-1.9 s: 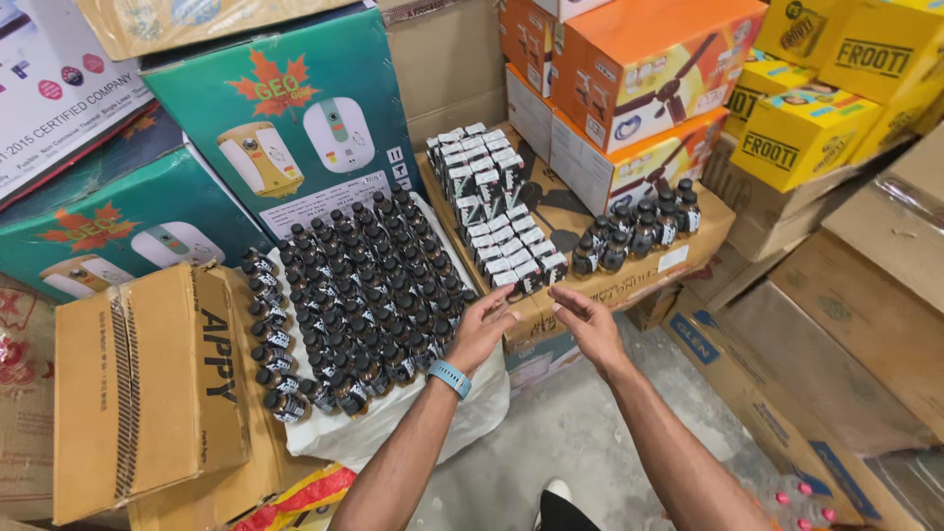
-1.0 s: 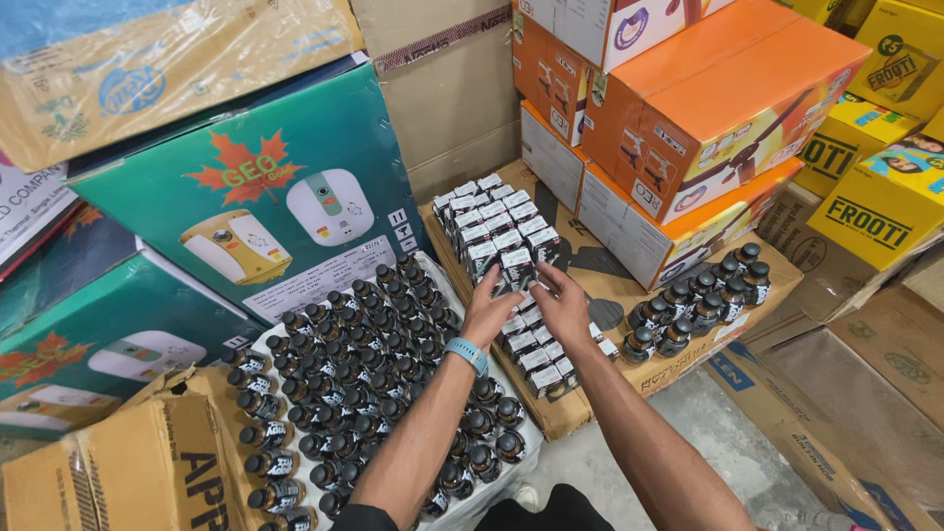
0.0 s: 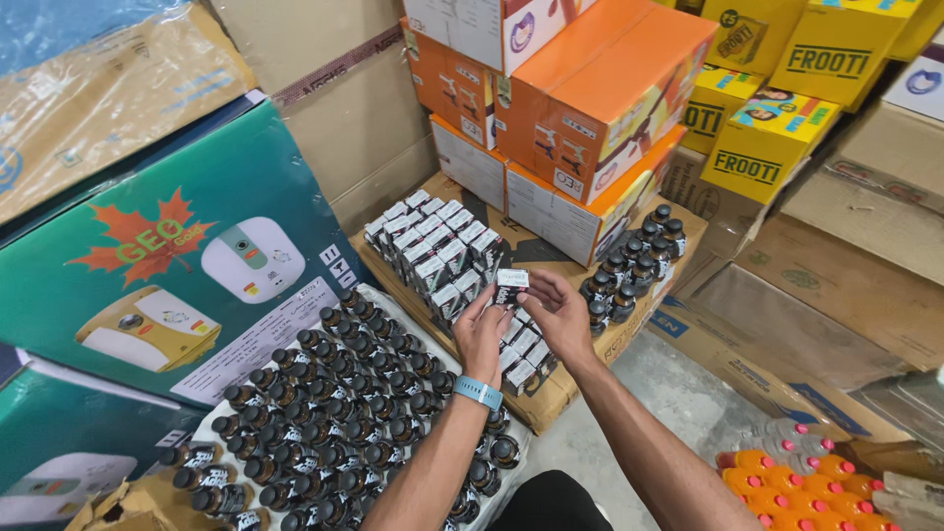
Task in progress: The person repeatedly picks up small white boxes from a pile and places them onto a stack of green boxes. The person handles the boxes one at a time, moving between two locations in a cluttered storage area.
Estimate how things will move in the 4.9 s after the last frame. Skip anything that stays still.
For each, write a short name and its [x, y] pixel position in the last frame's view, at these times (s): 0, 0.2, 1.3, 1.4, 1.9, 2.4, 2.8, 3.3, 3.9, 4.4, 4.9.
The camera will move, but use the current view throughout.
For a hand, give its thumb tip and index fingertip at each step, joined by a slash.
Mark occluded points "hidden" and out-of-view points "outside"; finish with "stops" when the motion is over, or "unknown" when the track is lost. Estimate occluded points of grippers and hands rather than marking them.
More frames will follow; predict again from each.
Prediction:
small black and white Appy carton: [510, 288] [557, 299] outside outside outside outside outside outside outside outside outside
left hand: [506, 311]/[497, 285] [546, 322]/[540, 294] outside outside outside outside outside outside outside outside outside
right hand: [518, 297]/[532, 271] [564, 309]/[577, 281] outside outside outside outside outside outside outside outside outside

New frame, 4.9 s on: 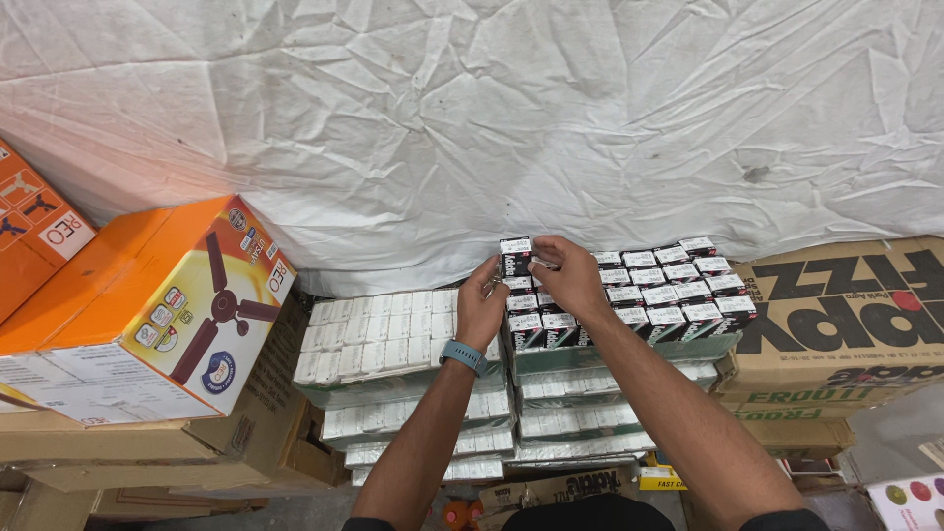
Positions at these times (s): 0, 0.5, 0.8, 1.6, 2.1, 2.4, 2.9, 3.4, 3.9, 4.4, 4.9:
left hand: [506, 287]/[500, 253] [502, 320]/[491, 280] [523, 425]/[513, 375] outside outside outside outside outside outside outside outside
right hand: [528, 270]/[532, 242] [557, 305]/[554, 275] [605, 381]/[609, 339] outside outside outside outside outside outside outside outside

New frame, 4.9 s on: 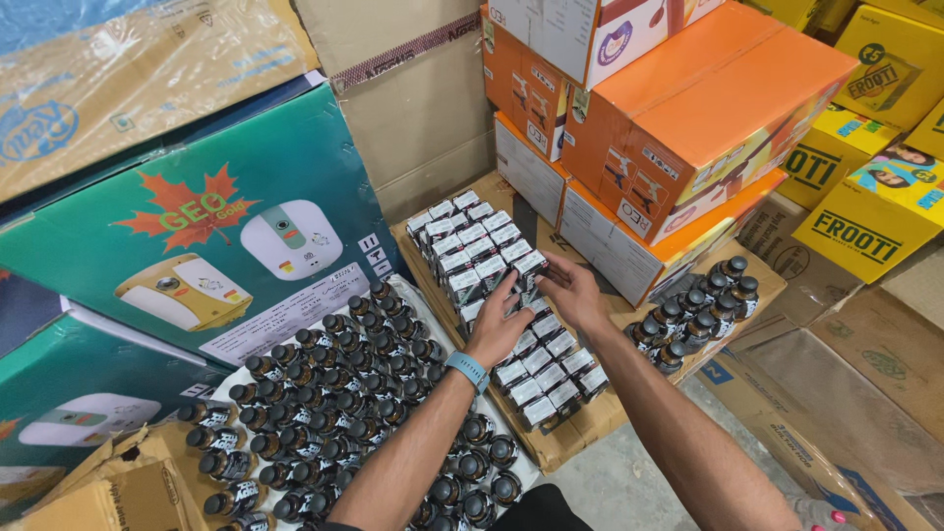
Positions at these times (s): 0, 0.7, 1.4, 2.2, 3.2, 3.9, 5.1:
small black and white Appy carton: [529, 271] [609, 313] outside outside hidden outside outside
left hand: [532, 312]/[515, 272] [583, 341]/[593, 301] outside outside outside outside outside
right hand: [533, 282]/[543, 250] [616, 326]/[629, 300] outside outside unknown

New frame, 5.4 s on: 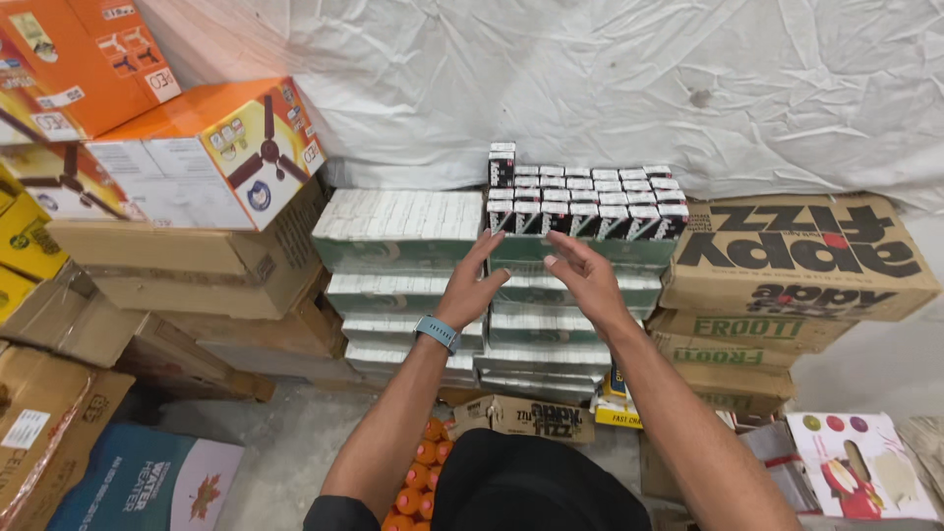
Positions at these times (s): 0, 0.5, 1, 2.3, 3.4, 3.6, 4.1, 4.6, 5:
left hand: [507, 273]/[503, 232] [485, 415]/[489, 356] outside/[376, 497] outside outside outside outside outside outside
right hand: [546, 261]/[550, 232] [553, 401]/[554, 354] outside/[446, 480] outside outside outside outside outside outside

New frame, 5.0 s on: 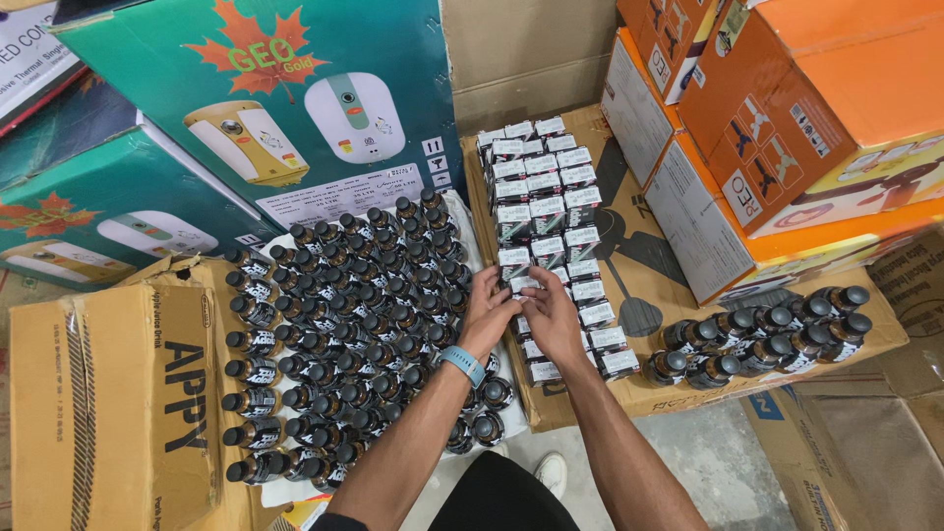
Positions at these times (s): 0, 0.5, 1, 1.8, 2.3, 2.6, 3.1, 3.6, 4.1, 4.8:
small black and white Appy carton: [515, 265] [512, 273] [510, 276] [583, 382] outside outside outside hidden hidden hidden
left hand: [519, 309]/[495, 267] [514, 302]/[496, 270] [502, 274]/[487, 266] [574, 384]/[572, 367] outside outside outside unknown
right hand: [527, 303]/[533, 267] [523, 302]/[532, 265] [522, 302]/[528, 270] [582, 406]/[619, 372] outside outside outside unknown

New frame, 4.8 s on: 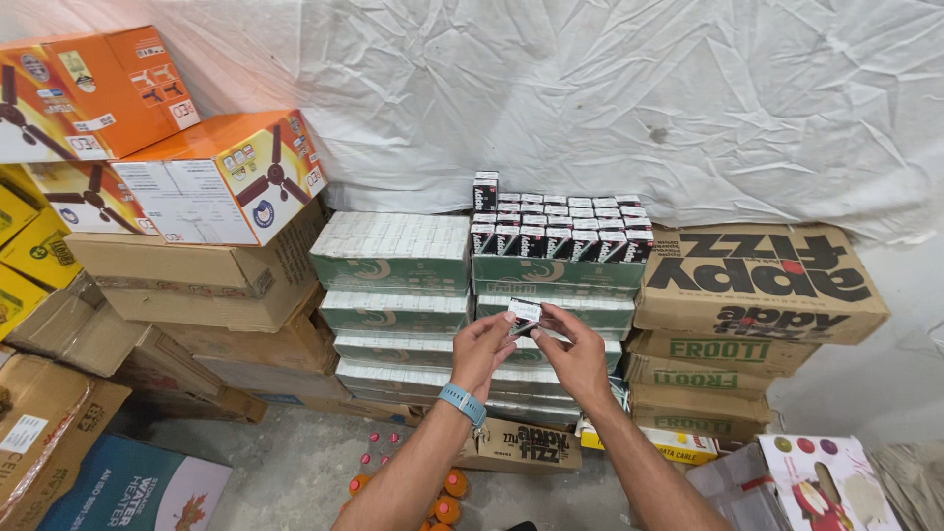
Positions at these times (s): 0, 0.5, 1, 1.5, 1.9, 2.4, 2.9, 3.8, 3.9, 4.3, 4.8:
small black and white Appy carton: [524, 316] [487, 227] [482, 203] [484, 204] [484, 204] [484, 204] [484, 204] hidden hidden hidden hidden
left hand: [517, 313]/[513, 316] [468, 220]/[477, 229] [458, 184]/[467, 189] [467, 213]/[463, 196] [458, 275]/[459, 253] [397, 434]/[398, 383] outside outside outside outside outside
right hand: [535, 335]/[544, 305] [501, 231]/[505, 209] [498, 211]/[502, 193] [510, 211]/[510, 197] [528, 271]/[528, 254] [523, 406]/[531, 365] outside/[374, 492] outside outside outside outside

